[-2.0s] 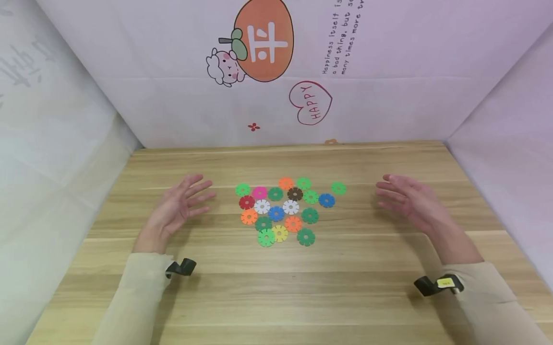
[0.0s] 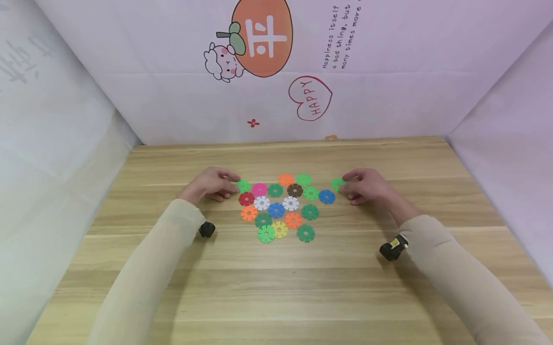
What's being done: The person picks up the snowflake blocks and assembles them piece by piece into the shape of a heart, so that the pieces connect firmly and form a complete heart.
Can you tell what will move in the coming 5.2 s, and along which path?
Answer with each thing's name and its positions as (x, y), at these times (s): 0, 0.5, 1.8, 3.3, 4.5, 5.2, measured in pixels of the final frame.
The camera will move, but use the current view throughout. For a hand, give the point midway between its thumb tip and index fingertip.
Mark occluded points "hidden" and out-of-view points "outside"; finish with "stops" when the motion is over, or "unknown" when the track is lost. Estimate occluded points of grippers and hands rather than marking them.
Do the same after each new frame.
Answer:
light green snowflake block: (243, 187) (243, 186) (240, 185) (260, 180) (287, 186) (291, 183)
light green snowflake block: (339, 185) (338, 185) (339, 183) (339, 181) (310, 187) (305, 183)
left hand: (245, 185) (244, 186) (242, 186) (262, 184) (288, 188) (292, 187)
right hand: (346, 184) (346, 185) (347, 184) (349, 184) (320, 187) (316, 187)

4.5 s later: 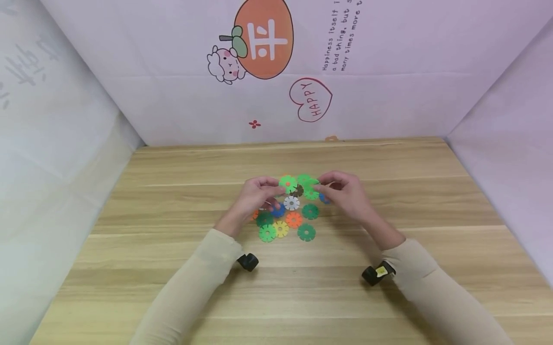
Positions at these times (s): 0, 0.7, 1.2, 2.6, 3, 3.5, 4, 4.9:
light green snowflake block: (288, 185) (292, 182) (293, 185) (293, 195) (293, 197) (285, 185) (277, 178) (281, 183)
light green snowflake block: (311, 186) (306, 182) (305, 184) (301, 190) (299, 190) (286, 174) (274, 165) (276, 172)
dark green snowflake block: (310, 212) (310, 212) (310, 212) (310, 212) (310, 212) (310, 212) (313, 211) (322, 209)
right hand: (321, 186) (317, 186) (316, 187) (312, 191) (314, 182) (317, 207) (321, 211) (332, 208)

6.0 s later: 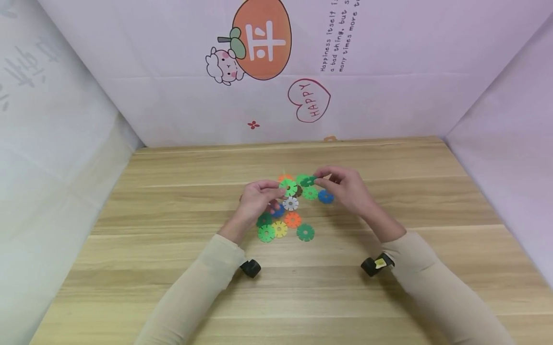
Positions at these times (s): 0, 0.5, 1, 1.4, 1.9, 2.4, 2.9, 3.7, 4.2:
dark green snowflake block: (308, 181) (306, 180) (304, 183) (303, 184) (302, 186) (300, 186) (300, 186) (297, 181) (293, 178)
right hand: (320, 180) (318, 180) (317, 182) (315, 185) (313, 185) (312, 186) (310, 186) (315, 201) (312, 231)

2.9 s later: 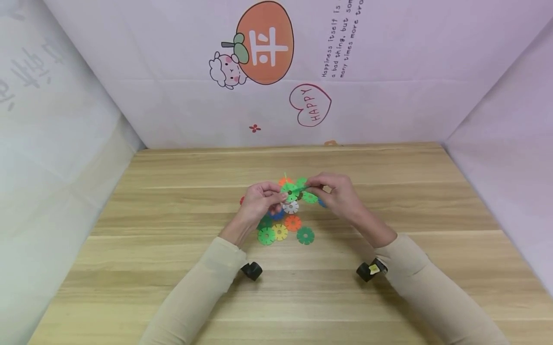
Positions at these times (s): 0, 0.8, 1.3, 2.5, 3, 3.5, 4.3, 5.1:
dark green snowflake block: (305, 236) (305, 236) (305, 235) (315, 191) (316, 178) (317, 177) (312, 180) (311, 176)
right hand: (310, 189) (315, 204) (312, 234) (327, 191) (328, 176) (329, 175) (323, 177) (321, 174)

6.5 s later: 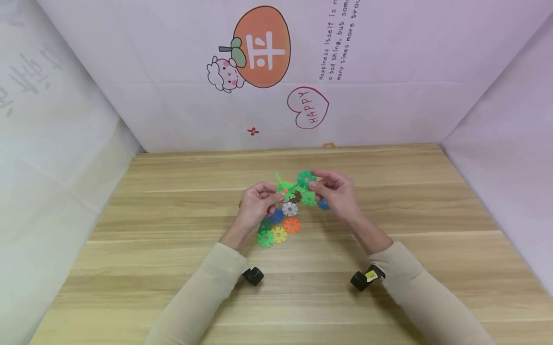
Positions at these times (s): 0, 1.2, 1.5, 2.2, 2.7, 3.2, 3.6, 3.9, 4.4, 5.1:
light green snowflake block: (286, 191) (297, 220) (299, 224) (289, 214) (289, 214) (289, 214) (289, 214) (291, 216) stops
light green snowflake block: (279, 180) (283, 219) (285, 225) (276, 217) stops
dark green snowflake block: (296, 186) (298, 208) (298, 211) (287, 202) (287, 203) (287, 203) (288, 204) (290, 205) stops
dark green snowflake block: (306, 180) (301, 196) (297, 199) (285, 191) (285, 192) (286, 192) (287, 192) (289, 192) (288, 194) (291, 196)
left hand: (287, 194) (298, 195) (296, 200) (284, 192) (284, 192) (285, 192) (285, 193) (287, 194) (287, 193) (290, 197)
right hand: (316, 178) (309, 190) (306, 192) (316, 198) (314, 205) (315, 207) (315, 201) stops

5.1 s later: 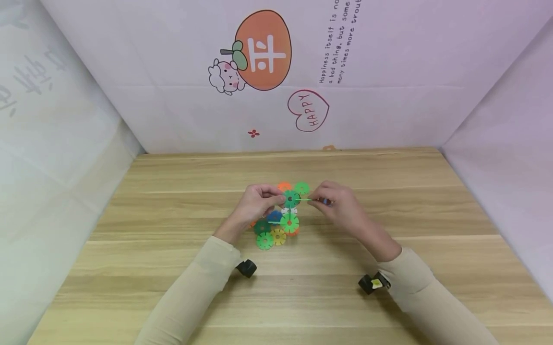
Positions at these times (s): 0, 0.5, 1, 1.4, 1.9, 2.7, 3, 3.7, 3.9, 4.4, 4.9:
light green snowflake block: (289, 222) (288, 224) (288, 225) (288, 222) (281, 219) (279, 216) (280, 215) (284, 217) (283, 217) stops
dark green snowflake block: (289, 211) (289, 213) (288, 213) (287, 211) (279, 207) stops
dark green snowflake block: (290, 198) (289, 201) (289, 201) (287, 198) (278, 196) (276, 194) (276, 193) (282, 194) stops
light green snowflake block: (302, 199) (301, 201) (300, 202) (298, 197) (290, 194) (288, 192) (288, 191) (292, 194) stops
left hand: (290, 199) (289, 200) (288, 201) (287, 199) (279, 194) (277, 193) (277, 191) (283, 193) stops
right hand: (314, 204) (313, 207) (311, 205) (309, 199) (314, 189) (317, 188) (319, 186) (315, 187) (314, 188) (315, 192) (314, 196)

